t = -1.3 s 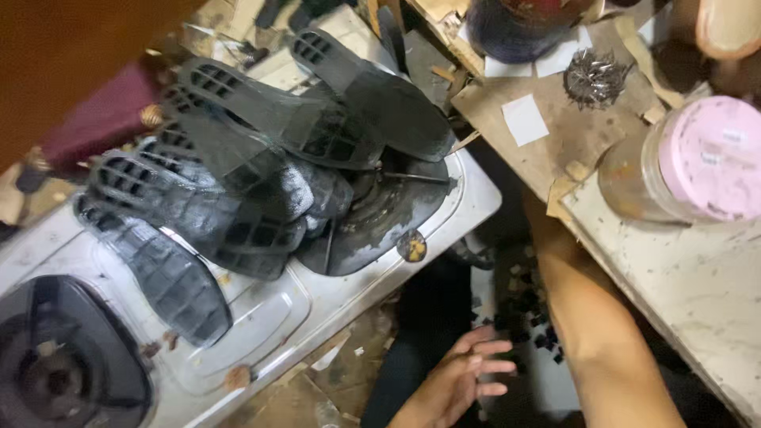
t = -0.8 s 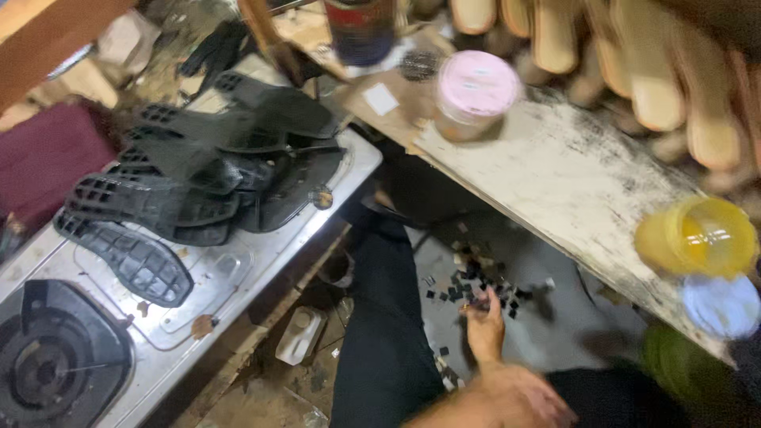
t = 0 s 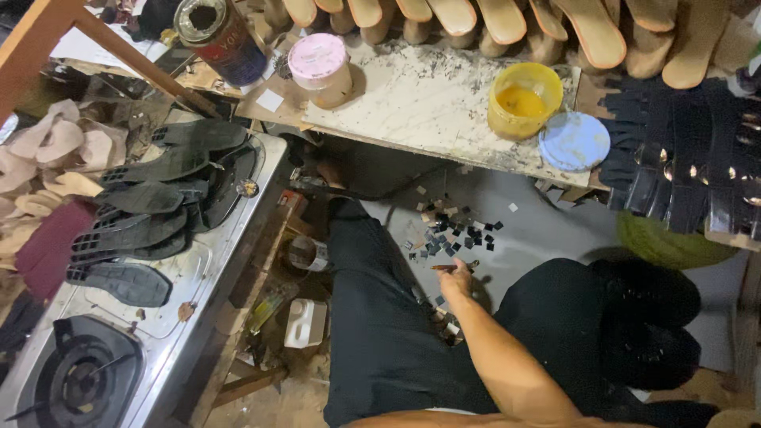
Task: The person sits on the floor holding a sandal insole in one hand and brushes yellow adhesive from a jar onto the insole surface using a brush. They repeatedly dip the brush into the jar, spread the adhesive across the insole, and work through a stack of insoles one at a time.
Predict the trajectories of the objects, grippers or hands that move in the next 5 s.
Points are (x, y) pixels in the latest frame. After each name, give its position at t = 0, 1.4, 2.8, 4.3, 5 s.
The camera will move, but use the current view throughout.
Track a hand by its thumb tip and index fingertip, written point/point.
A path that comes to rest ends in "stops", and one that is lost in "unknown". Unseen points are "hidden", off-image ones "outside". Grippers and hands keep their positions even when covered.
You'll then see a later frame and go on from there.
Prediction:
glue brush with purple and yellow handle: (453, 267) outside outside (691, 202) (578, 61)
stack of orange-edged insoles: hidden outside outside (441, 344) (424, 349)
left hand: (554, 424)/(583, 418) (413, 331)/(404, 360) (438, 334)/(440, 362) (435, 357)/(458, 330) (422, 364)/(429, 331)
right hand: (435, 267)/(454, 251) outside outside (636, 197)/(627, 173) (554, 86)/(585, 91)

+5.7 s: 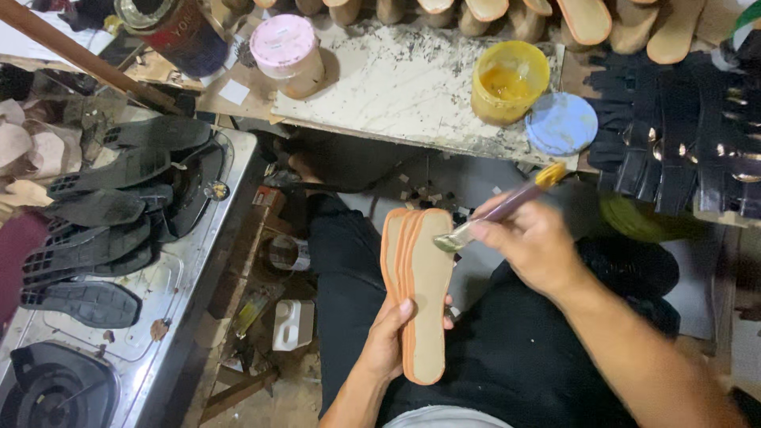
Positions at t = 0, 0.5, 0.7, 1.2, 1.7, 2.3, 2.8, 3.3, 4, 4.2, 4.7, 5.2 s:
glue brush with purple and yellow handle: (502, 208) (471, 250) (451, 289) (515, 229) (502, 249) (444, 301) (443, 316) (443, 323) (490, 268) (466, 296) (491, 276) (470, 288)
stack of orange-edged insoles: (417, 294) (429, 291) (415, 278) (398, 291) (407, 298) (404, 275) (391, 264) (394, 269) (403, 285) (398, 289) (364, 265) (378, 260)
tan insole with orange edge: (428, 296) (438, 294) (423, 280) (407, 294) (415, 304) (412, 280) (400, 266) (404, 271) (418, 289) (411, 291) (378, 258) (396, 248)
left hand: (407, 300)/(432, 279) (407, 283)/(447, 277) (389, 272)/(426, 264) (384, 293)/(415, 275) (388, 302)/(423, 290) (389, 275)/(414, 268) (377, 263)/(397, 254) (385, 266)/(400, 249) (404, 306)/(415, 271) (398, 302)/(407, 272) (374, 277)/(370, 251) (397, 273)/(383, 249)
right hand: (479, 230)/(480, 218) (456, 269)/(456, 263) (435, 310)/(437, 297) (481, 246)/(482, 236) (470, 271)/(469, 259) (427, 319)/(425, 305) (425, 324)/(424, 305) (425, 340)/(423, 325) (459, 274)/(460, 264) (451, 299)/(446, 285) (473, 280)/(470, 263) (456, 305)/(458, 271)

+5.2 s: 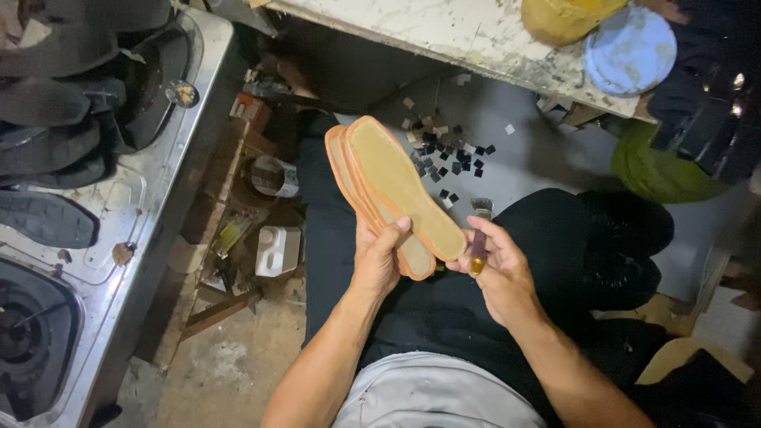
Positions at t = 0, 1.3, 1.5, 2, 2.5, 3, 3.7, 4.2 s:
glue brush with purple and yellow handle: (479, 241) hidden hidden (510, 164) (713, 70) outside (567, 119) (511, 186)
stack of orange-edged insoles: (383, 202) (383, 183) (385, 184) (387, 196) (386, 228) (374, 252) (421, 241) (436, 244)
tan insole with orange edge: hidden (388, 186) (391, 186) (393, 199) (391, 232) (382, 256) (428, 248) (443, 250)
left hand: (405, 220)/(389, 189) (389, 181)/(390, 174) (389, 180)/(390, 172) (386, 187)/(393, 177) (371, 221)/(395, 207) (360, 244)/(384, 226) (405, 242)/(432, 214) (420, 246)/(450, 222)
right hand: (462, 259)/(468, 221) (585, 49)/(589, 45) (586, 51)/(589, 47) (496, 170)/(491, 167) (637, 84)/(639, 75) outside (543, 139)/(537, 127) (485, 205)/(487, 191)

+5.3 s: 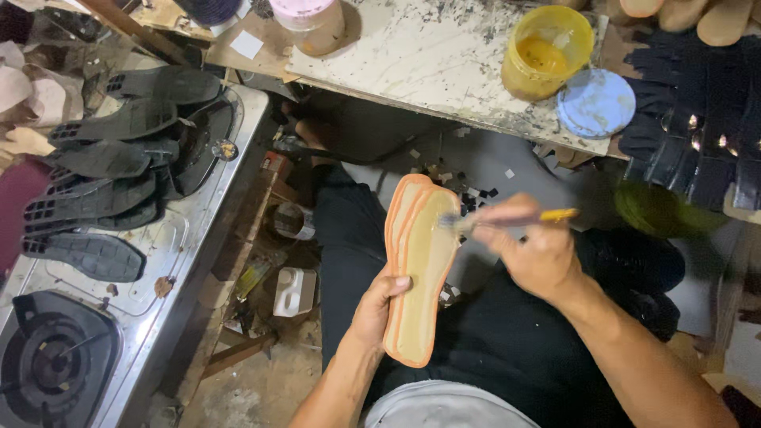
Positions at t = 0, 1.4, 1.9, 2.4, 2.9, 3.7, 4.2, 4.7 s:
glue brush with purple and yellow handle: (508, 220) (546, 207) (478, 285) (468, 257) (451, 256) (542, 195) hidden hidden
stack of orange-edged insoles: (416, 270) (417, 256) (400, 246) (367, 234) (361, 230) (370, 220) (383, 212) (386, 214)
tan insole with orange edge: (424, 276) (426, 265) (410, 252) (394, 230) (397, 231) (517, 187) hidden hidden
left hand: (403, 281)/(424, 250) (402, 271)/(422, 238) (391, 256)/(402, 226) (392, 250)/(375, 222) (392, 243)/(371, 221) (376, 222)/(373, 213) (388, 214)/(387, 207) (390, 215)/(390, 208)
right hand: (475, 233)/(483, 218) (503, 213)/(512, 207) (465, 288)/(469, 272) (462, 279)/(468, 241) (443, 286)/(447, 240) (527, 199)/(538, 180) (531, 138)/(546, 127) (510, 161)/(520, 150)

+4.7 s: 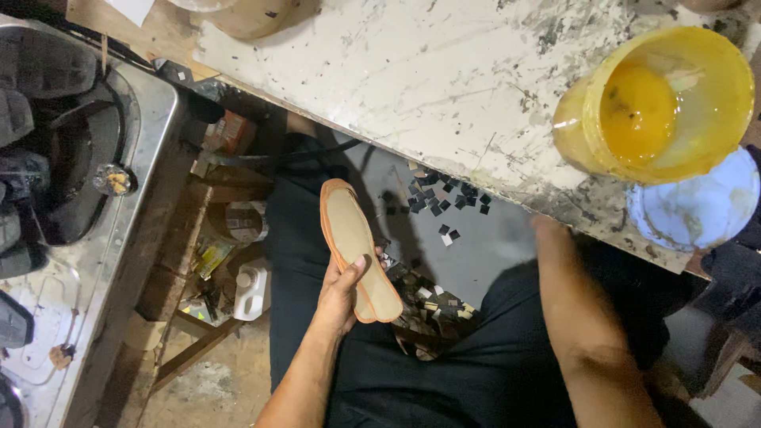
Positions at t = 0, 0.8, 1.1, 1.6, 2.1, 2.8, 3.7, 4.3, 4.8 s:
glue brush with purple and yellow handle: hidden hidden hidden hidden (510, 216) (560, 181) (510, 216) (683, 324) (722, 62)
stack of orange-edged insoles: (358, 252) (361, 243) (364, 241) (369, 241) (376, 252) (371, 243) (379, 247) (376, 371) (345, 362)
tan insole with orange edge: hidden hidden hidden hidden (495, 187) (554, 150) hidden hidden hidden
left hand: (362, 259)/(365, 239) (362, 244)/(366, 225) (367, 243)/(370, 224) (369, 242)/(373, 223) (380, 260)/(385, 237) (376, 253)/(380, 226) (381, 256)/(389, 234) (376, 402)/(383, 350) (328, 371)/(355, 346)
right hand: (530, 161)/(546, 146) (516, 123)/(527, 112) (513, 125)/(522, 115) (504, 134)/(509, 125) (496, 199)/(496, 189) (559, 145)/(557, 141) (494, 195)/(490, 202) (637, 317)/(632, 309) (681, 74)/(731, 61)

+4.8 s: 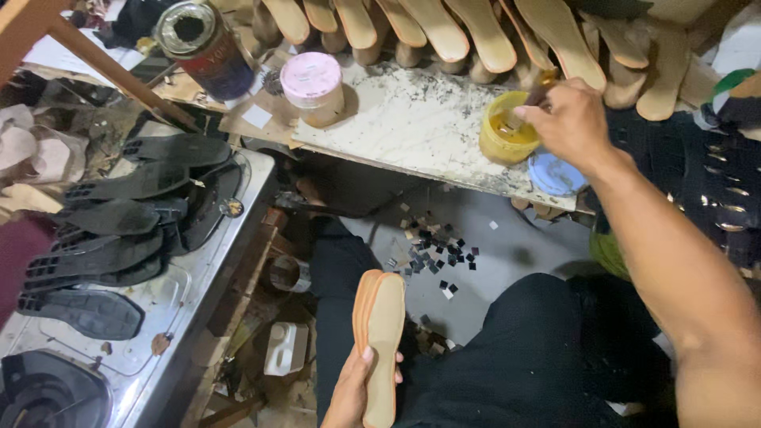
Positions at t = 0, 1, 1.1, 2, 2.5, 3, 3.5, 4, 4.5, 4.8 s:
glue brush with purple and yellow handle: (531, 100) (508, 251) (509, 252) (449, 345) (479, 266) (466, 277) (453, 352) (476, 333) (462, 312) (470, 285)
stack of orange-edged insoles: (380, 345) (428, 326) (432, 329) (405, 304) (410, 322) (415, 315) (385, 288) (368, 283) (386, 313) (352, 281)
left hand: (368, 346)/(386, 336) (415, 327)/(435, 304) (418, 328)/(438, 307) (390, 311)/(411, 291) (397, 329)/(415, 301) (403, 319)/(420, 294) (376, 296)/(386, 273) (360, 294)/(363, 266) (376, 322)/(381, 287) (351, 295)/(344, 264)
right hand: (519, 106)/(536, 100) (485, 258)/(493, 249) (486, 256)/(493, 248) (440, 366)/(435, 358) (457, 276)/(459, 266) (450, 293)/(449, 283) (433, 368)/(432, 353) (454, 348)/(451, 339) (446, 316)/(449, 305) (459, 291)/(456, 278)

